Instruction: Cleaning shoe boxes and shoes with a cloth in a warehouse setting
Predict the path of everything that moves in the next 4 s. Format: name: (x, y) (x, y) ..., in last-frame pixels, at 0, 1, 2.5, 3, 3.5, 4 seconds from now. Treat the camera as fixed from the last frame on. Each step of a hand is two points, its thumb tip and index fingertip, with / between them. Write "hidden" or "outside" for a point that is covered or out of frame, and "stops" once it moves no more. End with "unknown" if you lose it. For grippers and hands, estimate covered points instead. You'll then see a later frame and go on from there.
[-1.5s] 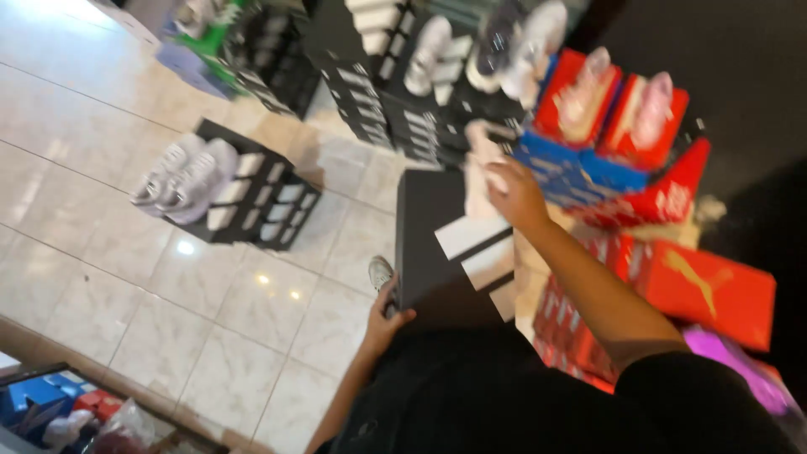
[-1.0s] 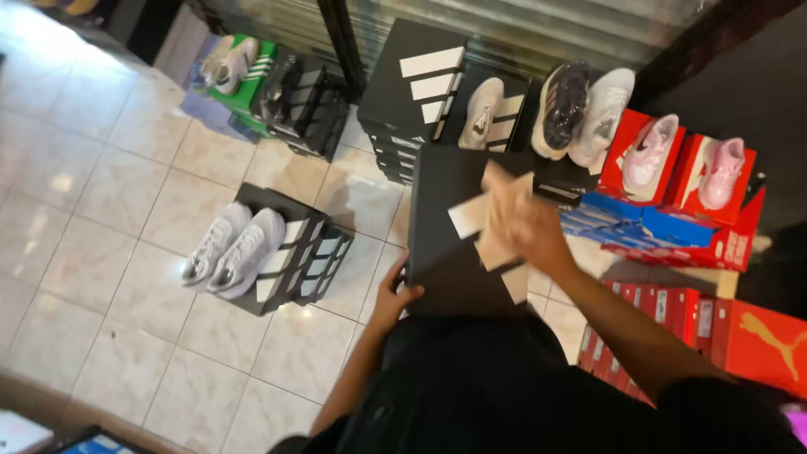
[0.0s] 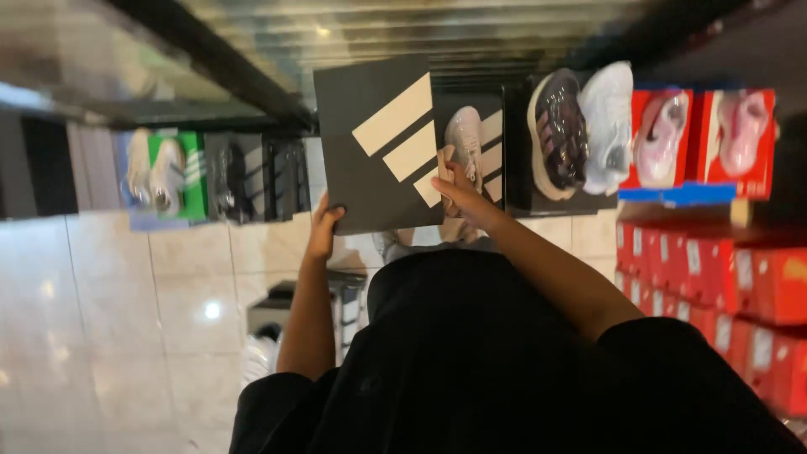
peach cleaning cloth: (451, 189) (494, 179) (381, 128) (458, 146) (503, 171) (567, 162)
black Adidas shoe box: (380, 144) (363, 147) stops
small white sneaker: (464, 141) (463, 150) (391, 174) (418, 164) (464, 161) (467, 148)
left hand: (346, 209)/(336, 179) (479, 173)/(469, 151) (355, 157)/(366, 139) (393, 161)/(390, 148) (491, 157)/(452, 148) (508, 133)/(487, 122)
right hand: (428, 180)/(440, 165) (493, 171)/(505, 163) (396, 180)/(378, 143) (455, 153)/(465, 120) (502, 167)/(512, 149) (560, 174)/(572, 150)

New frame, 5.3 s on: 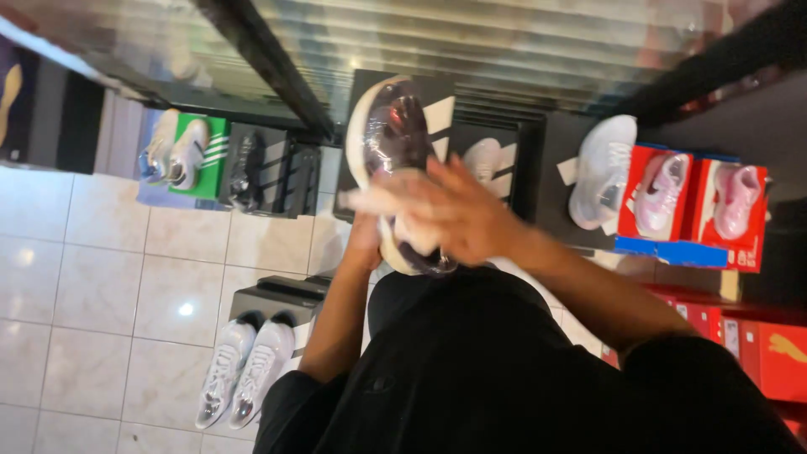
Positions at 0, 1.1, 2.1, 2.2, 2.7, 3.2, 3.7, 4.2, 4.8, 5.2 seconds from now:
peach cleaning cloth: (401, 208) (317, 47) (474, 105) (437, 161) (477, 24) (428, 57) (457, 125) (437, 7) (450, 174) (412, 195)
dark purple sneaker with cream sole: (393, 164) (319, 184) (426, 179) (404, 147) (450, 182) (401, 158) (350, 91) (417, 138) (373, 148) (385, 138)
left hand: (390, 200)/(394, 178) (270, 191)/(306, 166) (428, 219)/(378, 153) (403, 187)/(368, 152) (397, 232)/(384, 165) (363, 188)/(351, 149) (324, 185)/(273, 138) (388, 160)/(376, 125) (334, 160)/(349, 138) (361, 135)/(363, 119)
right hand: (433, 235)/(407, 213) (310, 135)/(322, 95) (464, 188)/(457, 139) (448, 225)/(423, 189) (487, 88)/(481, 52) (445, 113)/(447, 77) (466, 152)/(462, 121) (417, 51)/(414, 6) (464, 156)/(459, 127) (396, 147)/(407, 137)

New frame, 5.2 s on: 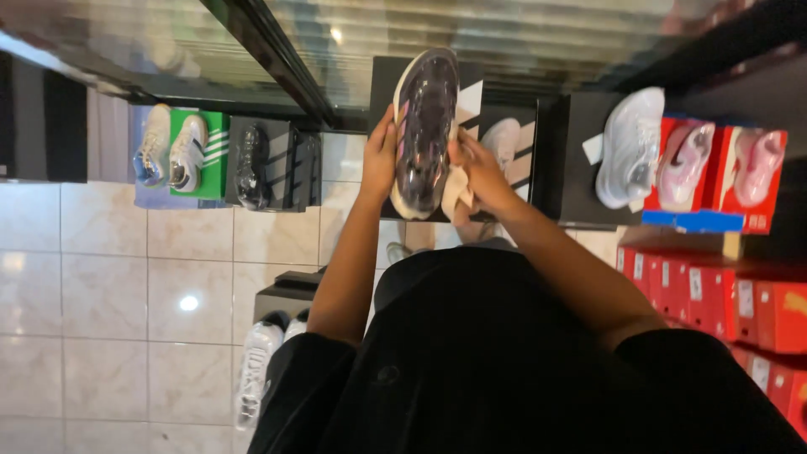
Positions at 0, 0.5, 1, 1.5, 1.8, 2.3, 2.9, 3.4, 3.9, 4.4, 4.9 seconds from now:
peach cleaning cloth: (459, 192) (485, 172) (450, 267) (432, 346) (394, 358) (357, 365) (322, 325) (233, 400) outside outside outside
white mesh sneaker with lilac sole: (295, 328) (295, 328) (295, 328) (295, 328) (295, 328) (310, 334) (313, 342) (259, 403) outside outside outside
left hand: (393, 129)/(393, 111) (369, 142)/(372, 129) (466, 276)/(436, 261) (438, 379)/(413, 353) (362, 410)/(353, 392) (271, 399)/(276, 406) (276, 426)/(278, 428) outside outside outside outside
right hand: (443, 144)/(447, 130) (488, 155)/(487, 142) (484, 290)/(451, 232) (444, 346)/(410, 330) (392, 350)/(369, 340) (345, 358)/(323, 347) (303, 327)/(288, 314) (228, 400)/(178, 394) outside outside outside

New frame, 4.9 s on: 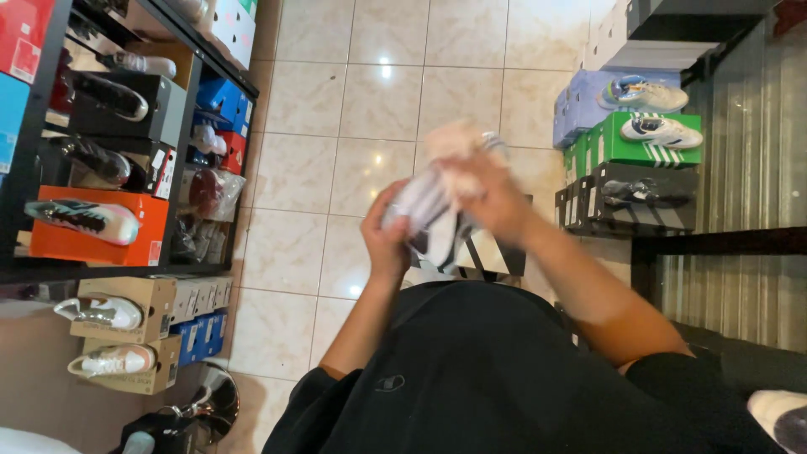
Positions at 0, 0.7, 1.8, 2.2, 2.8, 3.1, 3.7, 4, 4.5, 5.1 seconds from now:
peach cleaning cloth: (456, 154) hidden (493, 75) (475, 100) (429, 126) (484, 147) (609, 178) (551, 165) (516, 221) (582, 409)
white mesh sneaker with lilac sole: (435, 208) (470, 173) (432, 150) (439, 145) (429, 189) (453, 218) (541, 134) (497, 132) (526, 155) (705, 344)
left hand: (393, 219)/(393, 183) (392, 249)/(399, 185) (386, 197)/(416, 185) (384, 186)/(416, 176) (399, 240)/(376, 202) (379, 236)/(379, 205) (426, 220)/(423, 141) (447, 211)/(441, 161) (463, 219)/(481, 177) (615, 345)/(652, 298)
right hand: (455, 195)/(449, 159) (540, 127)/(511, 123) (475, 142)/(473, 110) (474, 137)/(482, 105) (428, 162)/(420, 125) (473, 133)/(454, 128) (528, 121)/(466, 129) (558, 167)/(540, 159) (506, 259)/(495, 241) (620, 399)/(661, 382)

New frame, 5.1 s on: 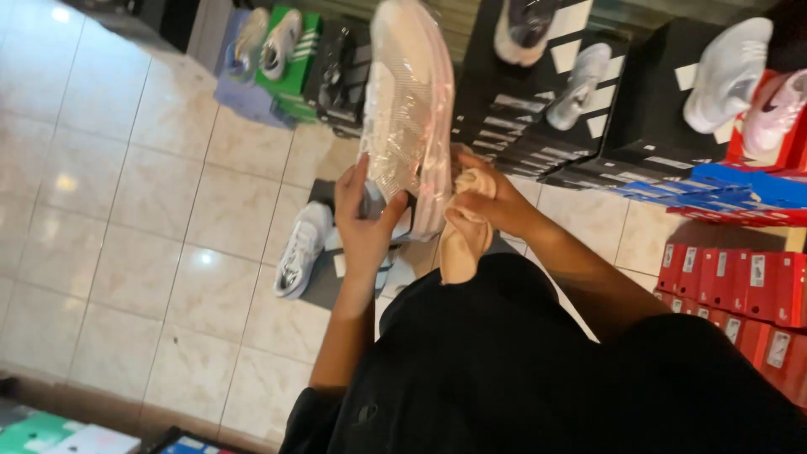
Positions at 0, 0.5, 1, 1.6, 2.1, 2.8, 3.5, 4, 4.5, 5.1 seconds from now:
peach cleaning cloth: (467, 227) (607, 108) (576, 99) (432, 164) (348, 267) (467, 131) (508, 172) (414, 159) (402, 205) (365, 160)
white mesh sneaker with lilac sole: (409, 116) outside outside (563, 34) stops
white mesh sneaker with lilac sole: (303, 250) (303, 250) (303, 250) (303, 250) (320, 229) (422, 165) (447, 157) (411, 167) (394, 186) (387, 122)
left hand: (402, 193)/(358, 155) (606, 65)/(600, 13) (585, 61)/(582, 7) (349, 216)/(334, 206) (310, 264)/(282, 251) (347, 153)/(403, 139) (408, 120)/(452, 122) (386, 156)/(386, 135) (345, 188)/(408, 177) (339, 172)/(365, 170)
right hand: (457, 195)/(453, 148) (619, 58)/(623, 40) (579, 47)/(575, 36) (427, 146)/(421, 134) (330, 252)/(332, 251) (456, 125)/(457, 115) (488, 174)/(494, 139) (409, 211)/(393, 181) (400, 253)/(383, 227) (352, 243)/(328, 207)

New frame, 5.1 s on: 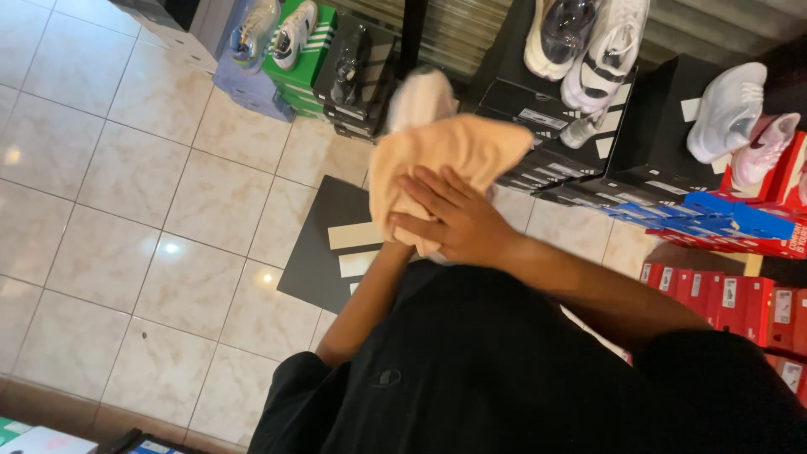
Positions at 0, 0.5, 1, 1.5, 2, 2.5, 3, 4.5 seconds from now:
peach cleaning cloth: (435, 164) (439, 118) (442, 127) (491, 202) (479, 65) (407, 109) (508, 154) (708, 62)
white mesh sneaker with lilac sole: (422, 126) (446, 214) (431, 147) (401, 116) (446, 149) (431, 184) (435, 139) outside
left hand: (388, 173)/(406, 173) (403, 173)/(418, 177) (404, 145)/(421, 142) (385, 117)/(419, 110) (408, 138)/(417, 140) (370, 141)/(412, 131) (406, 134)/(424, 117) outside
right hand: (413, 246)/(391, 208) (404, 170)/(399, 118) (431, 180)/(419, 133) (492, 215)/(505, 175) (473, 122)/(484, 74) (435, 155)/(423, 85) (497, 213)/(486, 199) (701, 83)/(680, 63)

